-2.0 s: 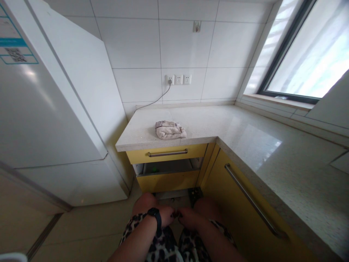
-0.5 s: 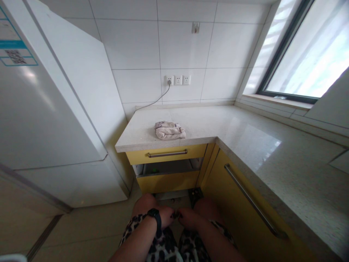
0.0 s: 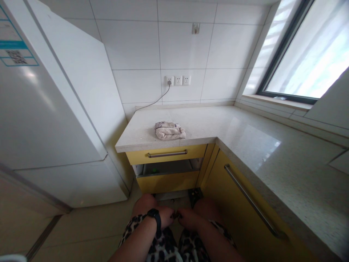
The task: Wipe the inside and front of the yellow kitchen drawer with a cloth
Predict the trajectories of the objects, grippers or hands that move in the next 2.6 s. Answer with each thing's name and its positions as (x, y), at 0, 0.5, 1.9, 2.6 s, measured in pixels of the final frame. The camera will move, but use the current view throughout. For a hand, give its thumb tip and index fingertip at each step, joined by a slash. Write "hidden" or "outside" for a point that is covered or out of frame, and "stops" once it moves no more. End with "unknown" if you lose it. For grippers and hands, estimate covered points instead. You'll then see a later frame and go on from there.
yellow drawer with white interior and metal handle: (167, 154) (167, 154) (169, 163) (166, 172)
left hand: (173, 220)/(174, 219) (174, 219)/(175, 220) (172, 174)/(169, 173) (171, 192)/(169, 192)
right hand: (181, 222)/(176, 217) (182, 222)/(175, 217) (177, 214)/(172, 212) (163, 136)/(165, 129)

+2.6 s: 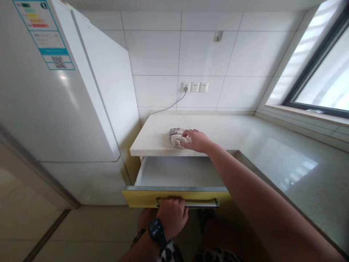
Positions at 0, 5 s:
beige patterned cloth: (181, 138) (194, 193)
right hand: (181, 145)/(183, 138) (202, 210)/(186, 190)

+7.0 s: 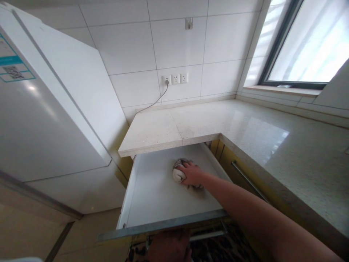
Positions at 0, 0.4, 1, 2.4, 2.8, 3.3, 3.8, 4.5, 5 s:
beige patterned cloth: (185, 173) (193, 167) (179, 180) (193, 177) (194, 177) (194, 158) (212, 193) (189, 156) (205, 178)
yellow drawer with white interior and metal handle: (171, 193) (171, 192) (171, 192) (179, 190) stops
left hand: (186, 256)/(189, 236) (185, 255)/(188, 236) (186, 255)/(186, 240) (183, 184)/(189, 179) (188, 195)/(199, 177) (205, 172)/(202, 158) (210, 219)/(223, 199) (195, 168)/(197, 157) (206, 198)/(214, 179)
right hand: (184, 184)/(177, 168) (191, 175)/(186, 162) (182, 191)/(170, 177) (200, 167)/(194, 163) (246, 145)/(241, 143) (237, 139)/(234, 137) stops

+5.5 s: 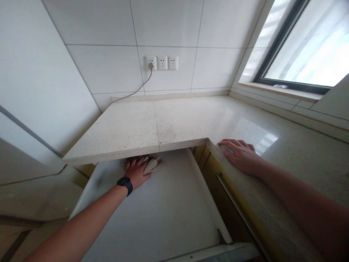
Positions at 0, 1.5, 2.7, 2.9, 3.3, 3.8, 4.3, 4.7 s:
beige patterned cloth: (143, 163) (192, 214) (170, 184) (172, 192) (171, 186) (170, 188) (169, 186) (171, 178)
left hand: (150, 174)/(152, 161) (196, 255)/(206, 222) (167, 198)/(177, 181) (166, 205)/(176, 179) (165, 204)/(172, 185) (160, 195)/(173, 186) (166, 185)/(176, 176) (173, 185)/(172, 169)

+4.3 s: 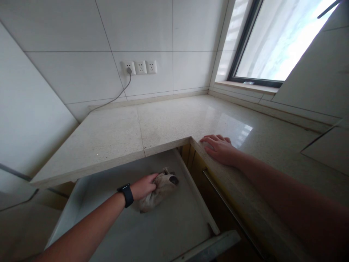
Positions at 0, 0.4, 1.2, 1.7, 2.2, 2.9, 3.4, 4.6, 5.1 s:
beige patterned cloth: (158, 190) (160, 181) (156, 175) (149, 176) (151, 186) (192, 225) hidden (161, 202) (169, 211)
left hand: (155, 189)/(164, 179) (162, 188)/(160, 172) (158, 182)/(156, 175) (152, 172)/(144, 164) (157, 189)/(156, 178) (186, 244)/(194, 219) unknown

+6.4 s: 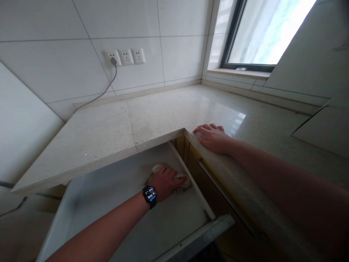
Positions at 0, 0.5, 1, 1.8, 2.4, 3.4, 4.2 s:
beige patterned cloth: (170, 180) (155, 153) (160, 159) (148, 215) (142, 232) (141, 157) (155, 211)
left hand: (174, 183)/(186, 176) (164, 151)/(166, 141) (170, 165)/(172, 151) (144, 236)/(165, 216) outside/(162, 236) (149, 160)/(147, 149) (162, 232)/(170, 202)

